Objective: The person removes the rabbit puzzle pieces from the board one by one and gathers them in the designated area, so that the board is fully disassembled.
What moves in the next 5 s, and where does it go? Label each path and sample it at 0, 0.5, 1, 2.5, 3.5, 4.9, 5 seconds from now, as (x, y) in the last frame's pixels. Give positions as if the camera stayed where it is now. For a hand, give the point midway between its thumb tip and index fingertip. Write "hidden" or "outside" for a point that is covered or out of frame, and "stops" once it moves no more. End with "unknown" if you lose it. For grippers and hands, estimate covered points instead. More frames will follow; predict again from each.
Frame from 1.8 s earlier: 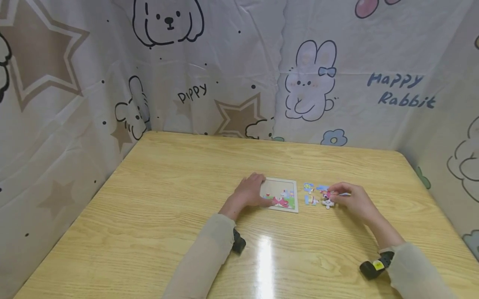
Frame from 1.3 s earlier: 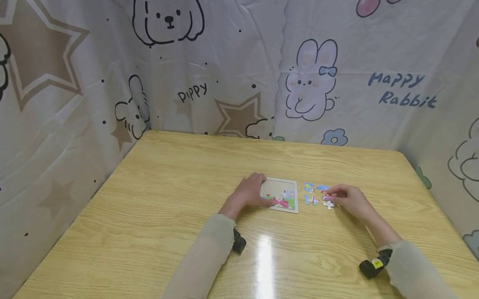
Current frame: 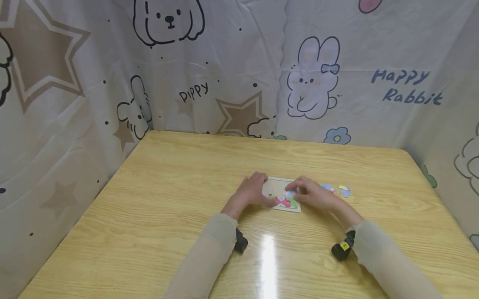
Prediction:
pale blue and white puzzle piece: (290, 194) (292, 193) (300, 193) (348, 202) stops
right hand: (288, 191) (290, 189) (300, 188) (345, 197) (346, 200) (289, 194) (283, 194)

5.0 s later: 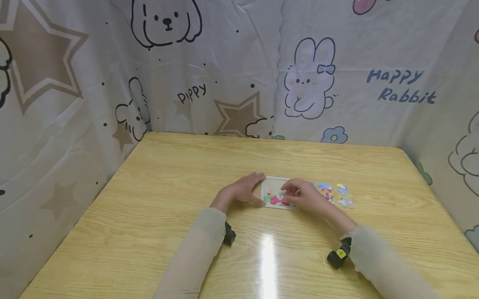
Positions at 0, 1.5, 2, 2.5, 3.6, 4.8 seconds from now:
green puzzle piece with red-tipped tab: (268, 199) (268, 198) (268, 198) (281, 199) (309, 212) (311, 216)
right hand: (281, 193) (269, 195) (268, 191) (282, 194) (309, 206) (304, 203)

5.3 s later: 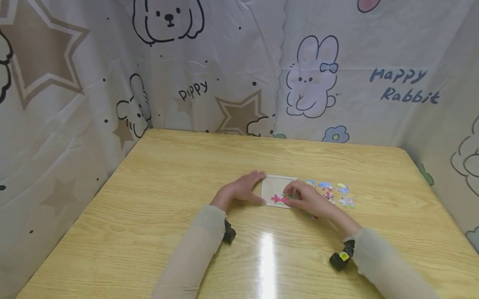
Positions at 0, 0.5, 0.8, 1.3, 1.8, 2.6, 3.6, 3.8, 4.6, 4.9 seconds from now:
red-pink puzzle piece with side tabs: (279, 199) (278, 199) (278, 199) (279, 198) (283, 199) (312, 207) (332, 214) stops
right hand: (283, 197) (278, 197) (278, 197) (279, 195) (283, 195) (312, 203) (331, 211) (331, 211) (319, 207) (305, 202)

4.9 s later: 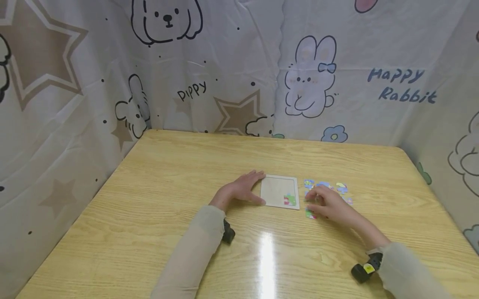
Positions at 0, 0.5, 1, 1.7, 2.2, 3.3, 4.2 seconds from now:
green corner puzzle piece with pink edge: (290, 200) (289, 200) (288, 199) (291, 199) (308, 202) (344, 214) (353, 216)
right hand: (304, 202) (287, 197) (287, 195) (293, 194) (309, 197) (344, 207) (352, 209)

